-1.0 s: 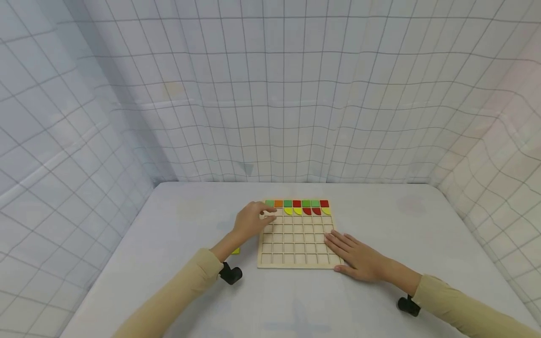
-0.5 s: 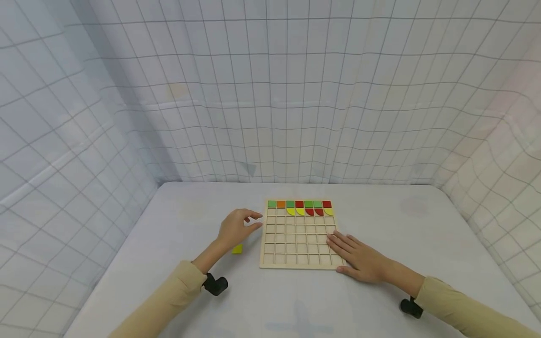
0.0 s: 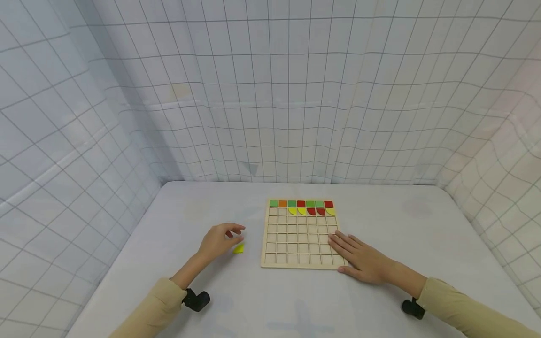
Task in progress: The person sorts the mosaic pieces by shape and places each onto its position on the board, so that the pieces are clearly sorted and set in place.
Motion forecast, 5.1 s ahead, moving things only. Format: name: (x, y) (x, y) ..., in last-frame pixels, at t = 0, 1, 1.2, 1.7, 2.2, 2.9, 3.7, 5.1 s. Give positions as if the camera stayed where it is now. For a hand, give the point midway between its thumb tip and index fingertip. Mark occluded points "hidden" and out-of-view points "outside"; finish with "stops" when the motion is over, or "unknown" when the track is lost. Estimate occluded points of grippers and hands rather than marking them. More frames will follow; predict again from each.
yellow quarter-circle mosaic piece: (239, 250) (244, 249) (245, 248) (245, 248) (246, 247) (247, 248) (247, 244) (272, 219)
left hand: (236, 233) (233, 252) (234, 249) (237, 248) (239, 248) (240, 248) (241, 245) (264, 220)

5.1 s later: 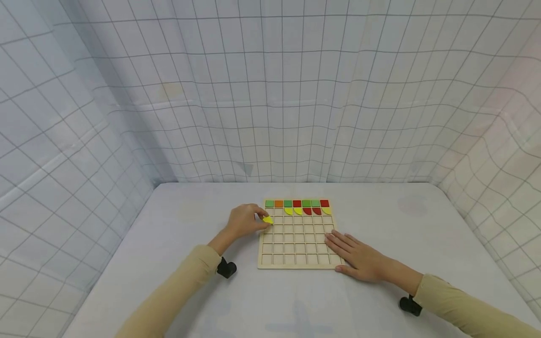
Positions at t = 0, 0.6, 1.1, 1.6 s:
yellow quarter-circle mosaic piece: (268, 220) (273, 214) (278, 211) hidden
left hand: (260, 221) (266, 216) (269, 212) unknown

